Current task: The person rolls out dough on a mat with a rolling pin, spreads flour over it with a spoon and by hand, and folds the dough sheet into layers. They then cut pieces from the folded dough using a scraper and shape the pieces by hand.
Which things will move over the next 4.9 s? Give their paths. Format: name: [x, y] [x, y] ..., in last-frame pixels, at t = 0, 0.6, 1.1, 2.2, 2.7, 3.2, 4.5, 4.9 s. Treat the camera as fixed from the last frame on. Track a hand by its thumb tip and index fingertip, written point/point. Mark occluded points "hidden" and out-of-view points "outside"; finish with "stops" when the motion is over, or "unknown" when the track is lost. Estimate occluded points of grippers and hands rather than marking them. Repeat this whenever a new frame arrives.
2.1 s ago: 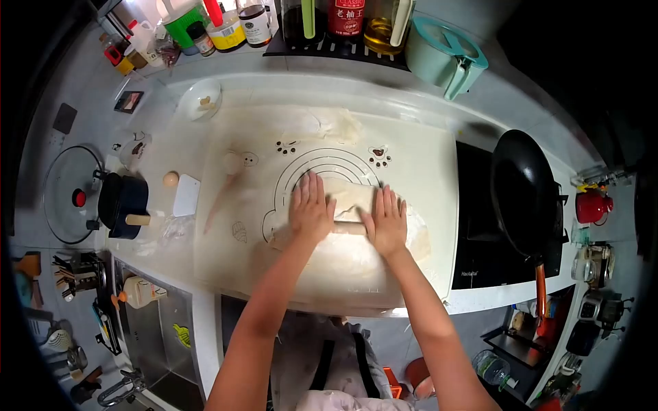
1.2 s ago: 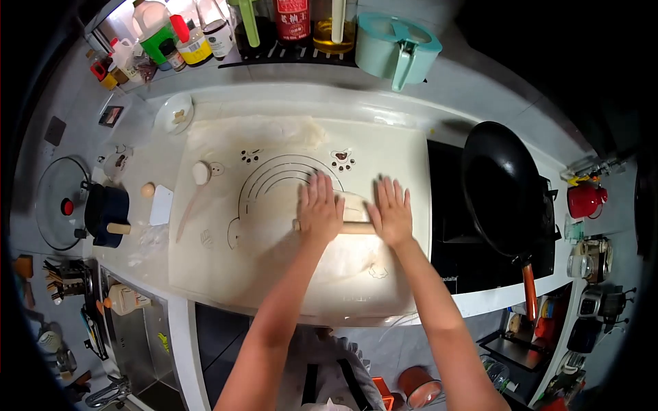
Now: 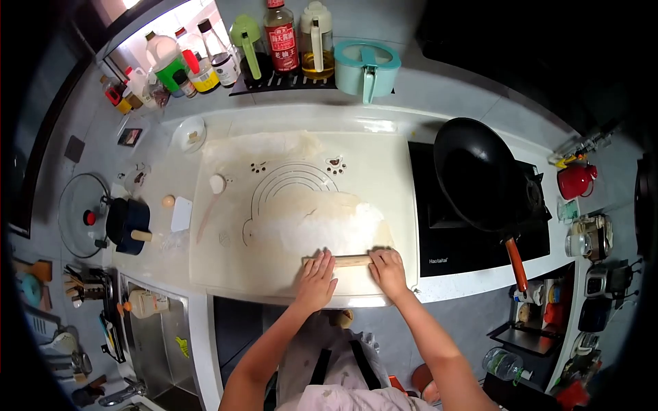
wooden rolling pin: [347, 261] [347, 221] [352, 216] [355, 203] [356, 188] [357, 180] [308, 207] [305, 191]
large rolled dough sheet: [321, 232] [327, 228] [328, 230] [328, 222] [330, 218] [332, 219] [314, 218] [310, 215]
left hand: [337, 280]/[333, 257] [340, 204]/[331, 180] [344, 211]/[337, 185] [348, 195]/[340, 174] [346, 167]/[337, 148] [350, 155]/[341, 135] [295, 196]/[278, 182] [291, 176]/[277, 158]
right hand: [371, 266]/[372, 253] [366, 197]/[384, 182] [368, 194]/[386, 178] [373, 188]/[388, 172] [375, 164]/[387, 149] [374, 151]/[387, 139] [316, 185]/[324, 163] [311, 159]/[322, 140]

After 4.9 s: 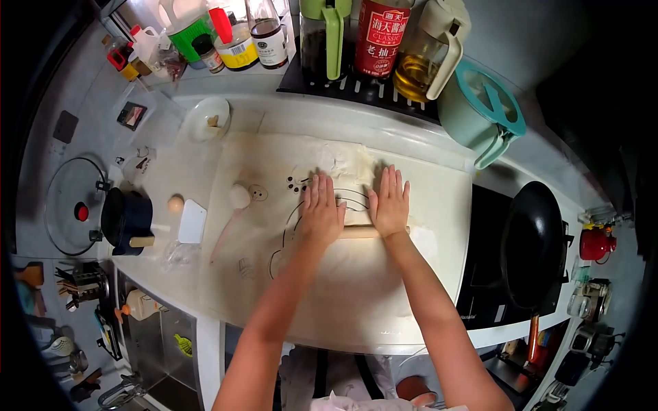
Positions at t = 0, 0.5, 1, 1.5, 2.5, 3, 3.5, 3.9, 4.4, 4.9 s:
wooden rolling pin: [358, 232] [357, 238] [348, 285] [313, 276] [279, 301] [293, 294] [288, 301] [288, 293] [287, 289] [314, 311]
large rolled dough sheet: [357, 258] [357, 259] [358, 261] [359, 266] [350, 266] stops
left hand: [343, 210]/[328, 184] [346, 214]/[332, 187] [335, 308]/[322, 281] [311, 244]/[315, 217] [263, 291]/[263, 267] [277, 294]/[276, 271] [273, 299]/[263, 276] [276, 291]/[267, 266] [279, 285]/[269, 258] [300, 324]/[297, 297]
right hand: [370, 192]/[387, 170] [369, 210]/[389, 187] [370, 296]/[376, 280] [326, 294]/[333, 284] [266, 324]/[281, 305] [319, 316]/[314, 303] [292, 326]/[303, 298] [297, 308]/[306, 281] [297, 292]/[314, 266] [336, 327]/[336, 316]

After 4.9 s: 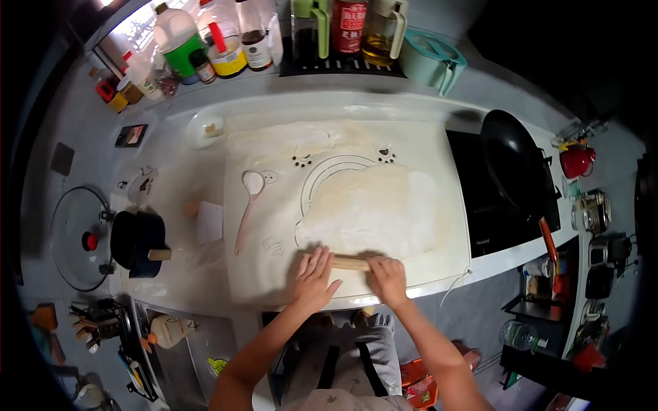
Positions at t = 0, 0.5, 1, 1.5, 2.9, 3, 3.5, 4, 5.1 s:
wooden rolling pin: [349, 264] [369, 250] [368, 227] [369, 259] [412, 250] [412, 247] [405, 201] [404, 223] [420, 166]
left hand: [339, 282]/[330, 255] [362, 244]/[342, 220] [356, 199]/[336, 179] [368, 274]/[357, 249] [424, 276]/[416, 255] [421, 273]/[413, 251] [396, 182]/[383, 161] [403, 223]/[394, 198] [335, 173]/[330, 169]
right hand: [373, 273]/[370, 260] [384, 241]/[389, 217] [379, 196]/[389, 171] [398, 258]/[393, 245] [435, 266]/[440, 240] [433, 260]/[438, 234] [417, 159]/[425, 141] [414, 209]/[424, 186] [433, 179]/[439, 171]

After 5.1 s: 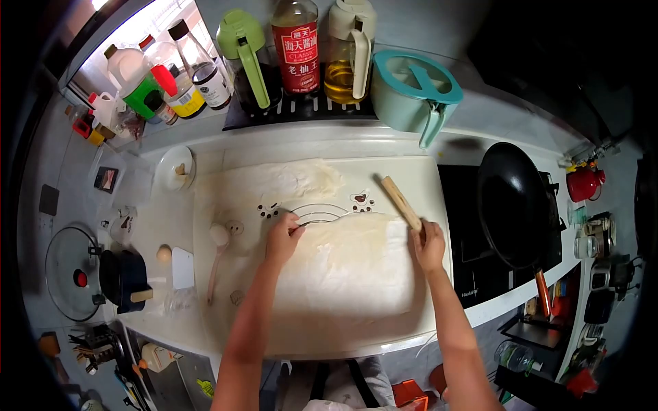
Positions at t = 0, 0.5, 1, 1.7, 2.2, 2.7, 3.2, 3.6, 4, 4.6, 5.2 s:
wooden rolling pin: [405, 208] [331, 264] [405, 254] [429, 237] [431, 242] stops
large rolled dough sheet: [344, 265] [339, 266] [337, 267] [342, 262] [337, 261] [345, 262] [346, 264] [358, 273] [357, 230] [338, 256] [329, 259]
left hand: [302, 226]/[297, 221] [280, 271]/[275, 271] [274, 285]/[269, 287] [274, 298]/[266, 301] [268, 302]/[263, 303] [311, 237]/[301, 225] [317, 247]/[308, 252] [324, 300]/[317, 300] [310, 257]/[299, 248] [300, 332]/[303, 329] [258, 272]/[250, 277]
right hand: [415, 230]/[422, 221] [346, 291]/[350, 280] [400, 285]/[406, 280] [427, 264]/[438, 250] [424, 280]/[426, 269] [390, 225]/[400, 214] [388, 239]/[386, 235] [427, 280]/[420, 276] [461, 225]/[450, 223] [410, 310]/[402, 311] [368, 292]/[365, 277]

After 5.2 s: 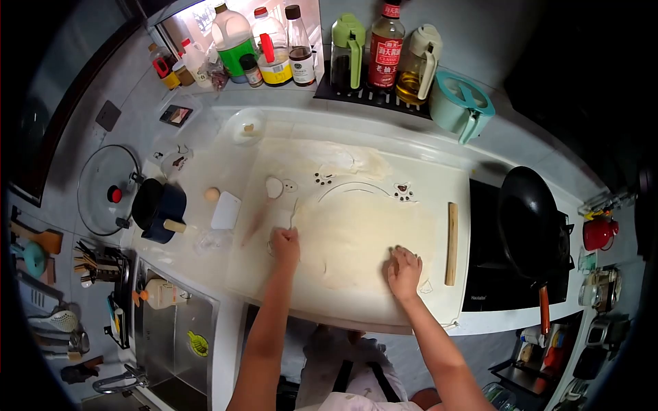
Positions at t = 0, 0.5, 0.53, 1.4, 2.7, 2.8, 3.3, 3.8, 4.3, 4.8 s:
pink long-handled flour spoon: [262, 207] [262, 207] [262, 207] [376, 236] [437, 235] [437, 227] [441, 200] [412, 228] [411, 239] [451, 239]
left hand: [298, 230]/[288, 234] [290, 222]/[286, 206] [284, 218]/[278, 205] [368, 234]/[371, 239] [345, 237]/[326, 219] [376, 219]/[359, 201] [348, 218]/[330, 198] [366, 242]/[367, 232] [373, 220]/[367, 206] [365, 243]/[353, 220]
right hand: [393, 267]/[394, 252] [346, 258]/[352, 239] [346, 256]/[352, 238] [370, 274]/[365, 274] [437, 260]/[430, 263] [439, 250]/[432, 251] [440, 228]/[445, 220] [422, 261]/[424, 254] [416, 272]/[415, 268] [448, 272]/[447, 269]

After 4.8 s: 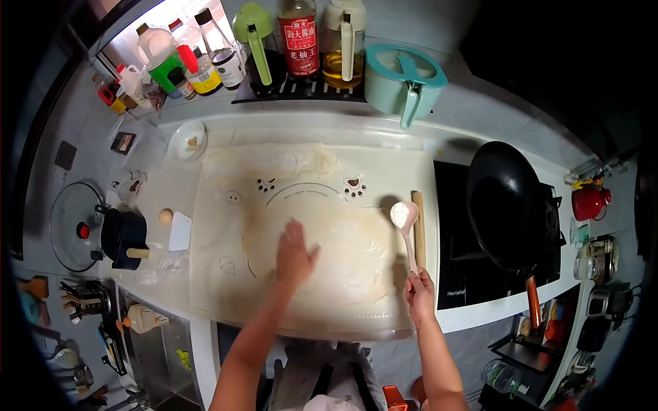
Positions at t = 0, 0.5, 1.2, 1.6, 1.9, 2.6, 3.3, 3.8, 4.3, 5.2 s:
wooden rolling pin: [419, 237] [419, 237] [419, 237] [419, 237] [419, 237] [419, 237] [419, 237] [399, 233] [336, 253] [328, 299]
pink long-handled flour spoon: [408, 238] [365, 250] [328, 273] [365, 264] [395, 256] [382, 248] [213, 216] [208, 222] stops
left hand: [318, 248]/[301, 225] [334, 305]/[336, 281] [309, 276]/[295, 257] [288, 248]/[268, 231] [336, 293]/[334, 271] [341, 303]/[346, 283] [214, 224]/[214, 226] [258, 263]/[252, 251] [325, 220]/[312, 196] [306, 301]/[304, 280]
right hand: [412, 273]/[410, 270] [378, 282]/[375, 279] [350, 300]/[345, 302] unknown

